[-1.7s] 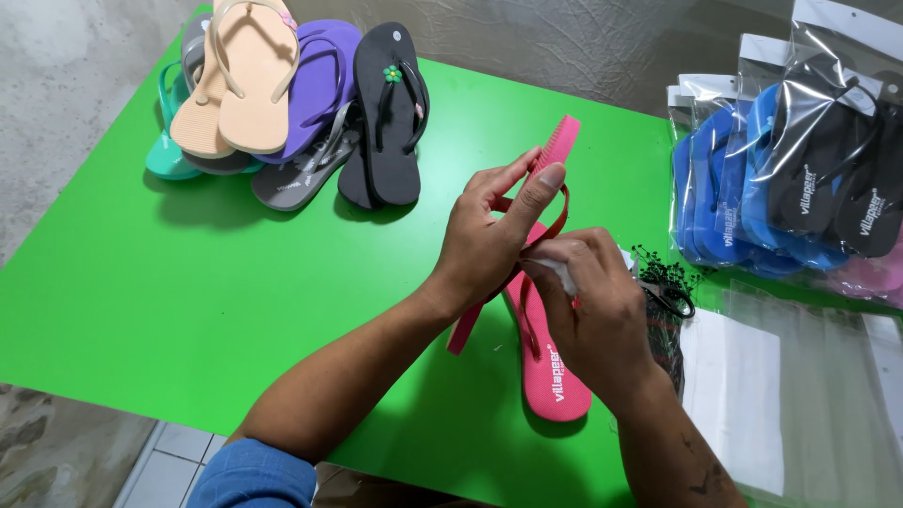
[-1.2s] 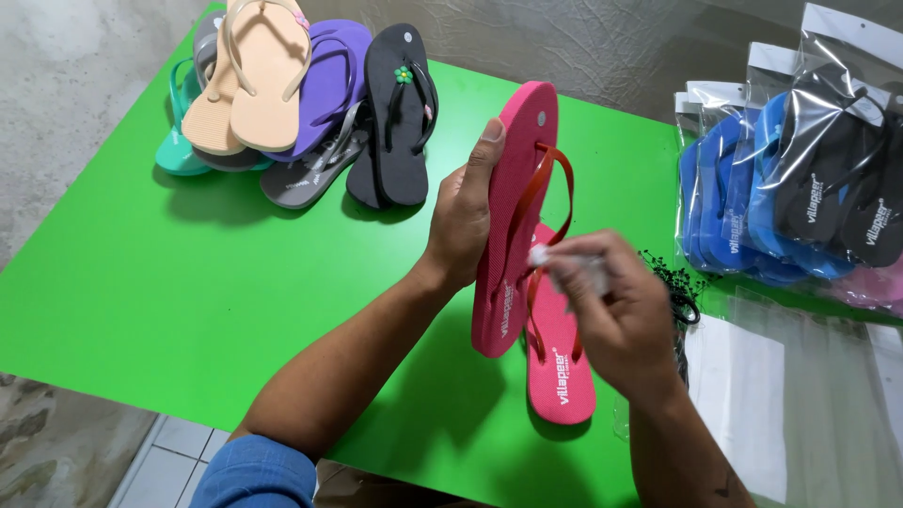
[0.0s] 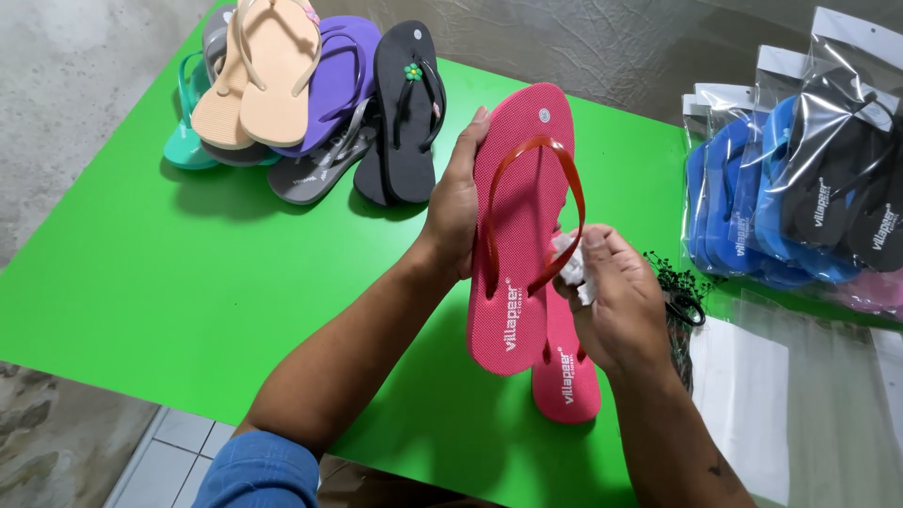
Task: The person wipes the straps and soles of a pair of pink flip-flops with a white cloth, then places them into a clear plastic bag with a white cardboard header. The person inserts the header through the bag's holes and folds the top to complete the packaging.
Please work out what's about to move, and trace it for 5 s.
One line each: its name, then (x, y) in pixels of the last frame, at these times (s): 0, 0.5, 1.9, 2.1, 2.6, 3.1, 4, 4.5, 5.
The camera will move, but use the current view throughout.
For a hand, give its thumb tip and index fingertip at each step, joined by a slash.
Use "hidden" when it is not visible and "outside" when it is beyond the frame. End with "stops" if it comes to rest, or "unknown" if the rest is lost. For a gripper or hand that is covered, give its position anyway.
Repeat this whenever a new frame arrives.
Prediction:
pink flip-flop with red straps: (519, 229) (515, 217) (538, 249) (554, 277) (586, 296) (528, 275) (470, 315) (464, 308) (460, 304)
pink flip-flop with red straps: (563, 339) (563, 339) (563, 339) (563, 339) (563, 339) (563, 339) (563, 339) (546, 316) (531, 316)
crumpled white cloth: (573, 264) (573, 265) (662, 223) (681, 220) (709, 240) (857, 287) (614, 289) (603, 293) (594, 296)
left hand: (496, 120)/(539, 127) (472, 110)/(519, 118) (545, 154)/(583, 196) (591, 212)/(605, 240) (655, 305)/(658, 283) (522, 184)/(550, 200) (475, 266)/(454, 237) (438, 263)/(450, 247) (444, 270)/(443, 224)
right hand: (591, 231)/(566, 241) (553, 250)/(559, 267) (663, 218)/(660, 198) (685, 218)/(691, 186) (749, 219)/(697, 256) outside/(849, 274) (596, 284)/(636, 277) (588, 295)/(581, 276) (564, 297)/(569, 278)

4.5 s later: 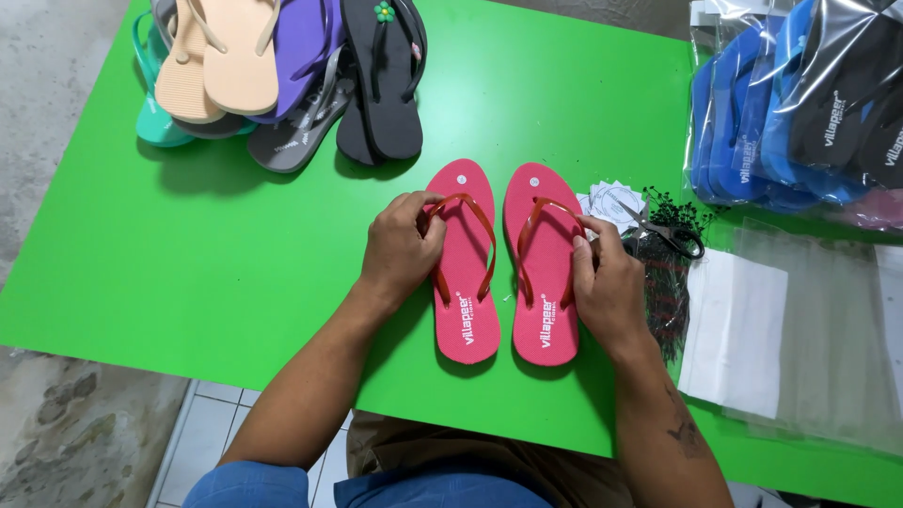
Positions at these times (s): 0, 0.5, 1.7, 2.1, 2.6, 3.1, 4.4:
thin black string fastener: hidden hidden (678, 196) (726, 161) (753, 144) hidden (548, 256)
left hand: (433, 219)/(443, 202) (438, 227)/(433, 180) (581, 392)/(594, 378) (581, 394)/(593, 378) (580, 390)/(592, 376) (577, 387)/(588, 374) (467, 260)/(458, 239)
right hand: (584, 239)/(577, 221) (559, 244)/(564, 224) (680, 186)/(691, 189) (726, 155)/(730, 159) (751, 146)/(757, 154) (822, 146)/(826, 155) (550, 257)/(553, 254)

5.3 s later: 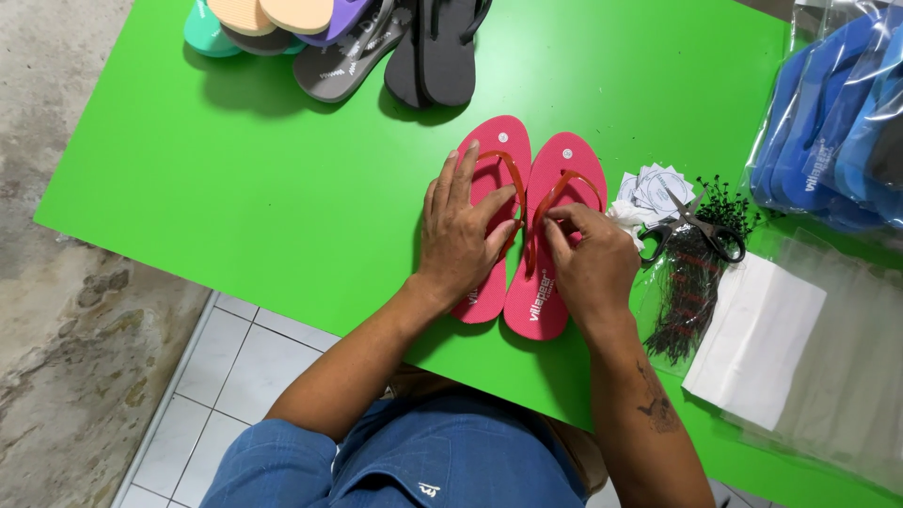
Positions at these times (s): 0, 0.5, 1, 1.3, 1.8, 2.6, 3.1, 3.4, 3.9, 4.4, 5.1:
left hand: (513, 224)/(511, 191) (508, 229)/(503, 216) (543, 229)/(540, 223) (544, 222)/(546, 217) (538, 220)/(544, 215) (538, 226)/(545, 219) (539, 229)/(548, 221) (542, 230)/(550, 216) (543, 226)/(548, 221) stops
right hand: (548, 220)/(548, 215) (548, 236)/(550, 232) (566, 217)/(572, 225) (556, 224)/(561, 218) (547, 231)/(557, 225) (546, 231)/(551, 223) (546, 231)/(550, 225) (548, 228)/(551, 222) (550, 230)/(555, 225) (549, 230)/(550, 229) (546, 230)/(548, 229)

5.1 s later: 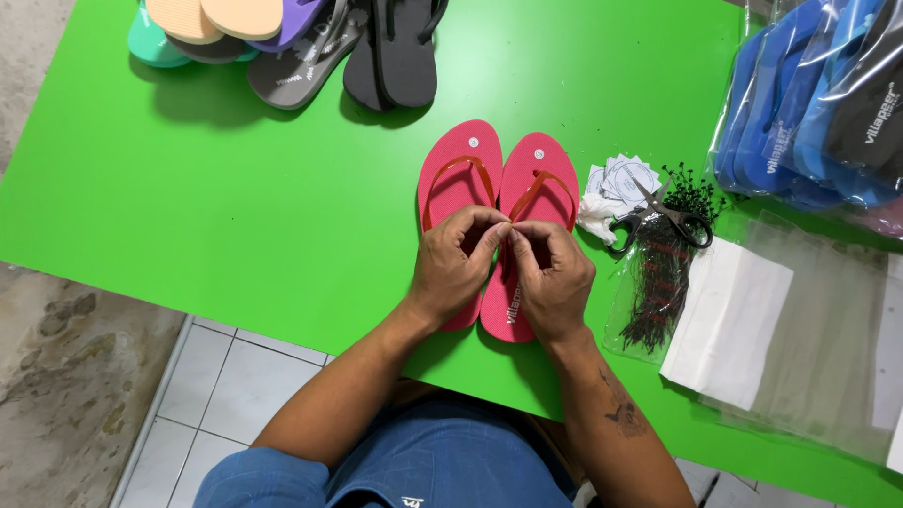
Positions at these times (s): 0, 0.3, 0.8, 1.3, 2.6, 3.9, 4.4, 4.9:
clear plastic bag with white header: hidden hidden hidden hidden (805, 332) (640, 314) (436, 258) (432, 252)
left hand: (506, 224)/(509, 224) (503, 222)/(505, 224) (505, 225)/(503, 225) (523, 227)/(495, 188) (555, 217)/(544, 174) (515, 274)/(516, 277) (326, 210)/(298, 217) (475, 153)/(446, 127)
right hand: (514, 230)/(516, 229) (513, 229)/(514, 230) (511, 228)/(511, 230) (541, 230)/(543, 218) (768, 360)/(775, 366) (787, 406)/(766, 400) (540, 314)/(559, 334) (560, 291)/(582, 302)

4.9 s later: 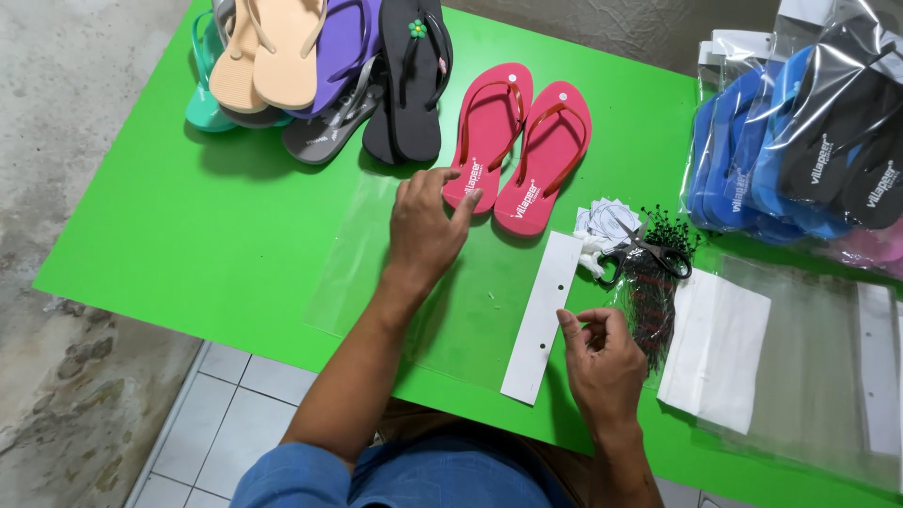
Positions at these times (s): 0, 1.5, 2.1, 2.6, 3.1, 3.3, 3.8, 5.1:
pink flip-flop with red straps: (487, 138) (544, 75) (544, 232) (544, 256) (551, 262) (542, 263) (567, 363) (677, 356)
pink flip-flop with red straps: (545, 158) (638, 98) (620, 256) (621, 289) (622, 296) (616, 301) (588, 453) (649, 441)
left hand: (481, 196)/(457, 175) (480, 164)/(478, 137) (540, 322)/(525, 303) (564, 362)/(543, 328) (573, 371)/(552, 338) (556, 374)/(537, 340) (518, 454)/(518, 403) (552, 345)/(537, 300)
right hand: (561, 314)/(581, 326) (592, 180)/(599, 174) (592, 311)/(599, 309) (603, 346)/(608, 328) (602, 353)/(609, 343) (610, 365)/(608, 357) (666, 362)/(652, 355) (761, 403)/(748, 384)

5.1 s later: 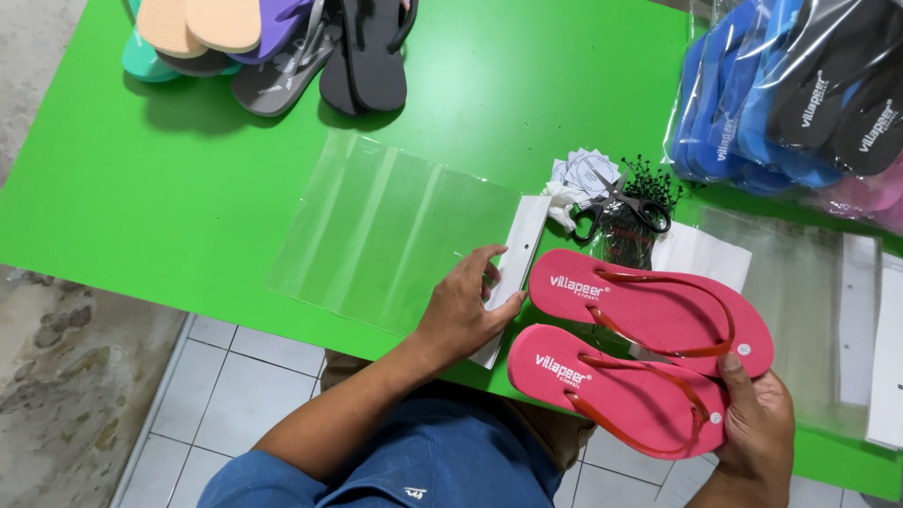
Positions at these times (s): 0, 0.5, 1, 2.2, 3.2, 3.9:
pink flip-flop with red straps: (652, 308) (652, 290) (660, 289) (555, 266) (513, 249) (510, 246)
pink flip-flop with red straps: (621, 391) (624, 371) (629, 366) (517, 330) (470, 311) (462, 298)
clear plastic bag with white header: (406, 244) (406, 242) (402, 240) (404, 248) (391, 226) (392, 239)
left hand: (521, 298)/(507, 252) (520, 294)/(504, 255) (496, 291)/(496, 238) (504, 302)/(517, 255) (478, 301)/(488, 251) (482, 296)/(492, 226)
right hand: (730, 352)/(721, 333) (731, 331)/(719, 321) (732, 328)/(726, 321) (623, 306)/(620, 292) (544, 315)/(559, 297) (552, 309)/(565, 288)

